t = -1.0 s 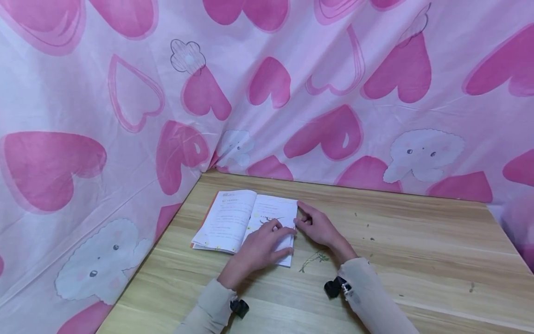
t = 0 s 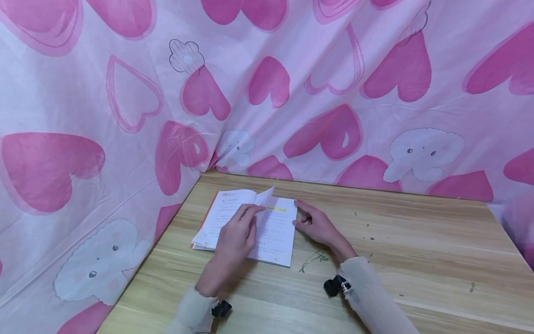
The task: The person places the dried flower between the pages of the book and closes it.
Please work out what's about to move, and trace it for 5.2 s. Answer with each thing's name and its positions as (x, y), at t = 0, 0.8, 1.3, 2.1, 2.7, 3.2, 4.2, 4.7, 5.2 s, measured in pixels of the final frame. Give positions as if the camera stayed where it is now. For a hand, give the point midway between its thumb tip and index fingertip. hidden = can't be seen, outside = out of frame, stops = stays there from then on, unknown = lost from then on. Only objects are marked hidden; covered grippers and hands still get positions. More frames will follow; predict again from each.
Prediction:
left hand: (261, 215) (236, 206) (218, 210) (218, 224) (238, 220) (247, 225) stops
right hand: (296, 212) (296, 214) (296, 215) (296, 215) (296, 215) (296, 215) (326, 235) (331, 250) (333, 251)

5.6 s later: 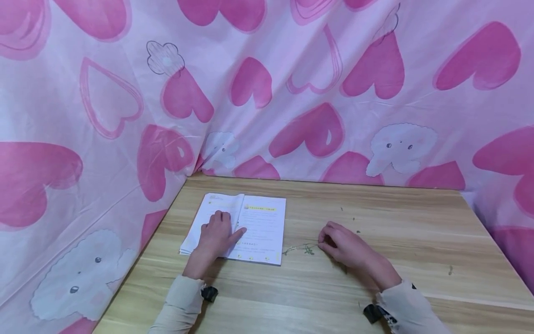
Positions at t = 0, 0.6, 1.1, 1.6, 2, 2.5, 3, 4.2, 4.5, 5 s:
thin green dried sprig: (304, 248) (305, 246) (305, 240) (288, 223) (270, 219) (260, 219) stops
left hand: (236, 226) (237, 224) (243, 221) (241, 220) (239, 220) (238, 220) (238, 220) (246, 222) (274, 243) (282, 244)
right hand: (321, 247) (324, 246) (326, 240) (308, 228) (290, 226) (279, 225) (277, 222) (281, 209) stops

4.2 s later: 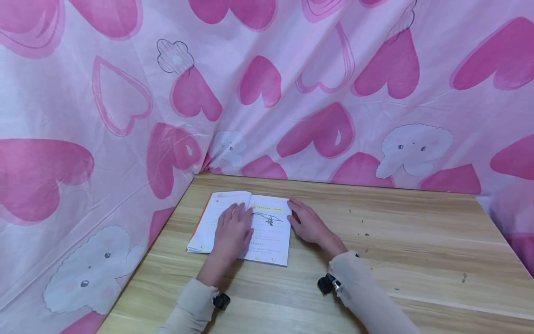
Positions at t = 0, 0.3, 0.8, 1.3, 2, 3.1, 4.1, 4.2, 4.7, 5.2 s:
left hand: (252, 222) (281, 244) (289, 245) (287, 240) (279, 228) (228, 209) (199, 217) (199, 220) (203, 225) (209, 218)

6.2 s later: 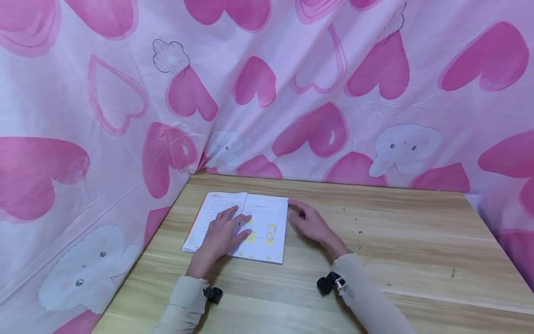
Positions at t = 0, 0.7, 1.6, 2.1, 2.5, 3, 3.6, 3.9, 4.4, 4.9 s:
yellow dried flower sprig: hidden (342, 260) (331, 243) (333, 241) (332, 242) (333, 238) (333, 240) (331, 238) (317, 230) (297, 226)
right hand: (290, 207) (337, 230) (334, 246) (345, 254) (347, 251) (349, 249) (350, 249) (348, 246) (334, 235) (313, 230)

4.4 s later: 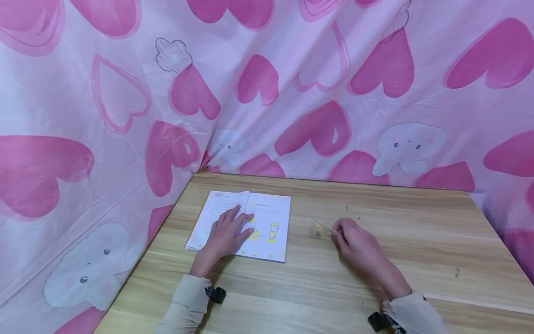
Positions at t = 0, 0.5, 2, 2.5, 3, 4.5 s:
yellow dried flower sprig: (320, 229) (300, 225) (263, 215) stops
left hand: (253, 224) (253, 225) (251, 223) (250, 223) (248, 222) (220, 215)
right hand: (336, 235) (315, 229) (277, 220) (281, 216) (287, 209) (287, 209)

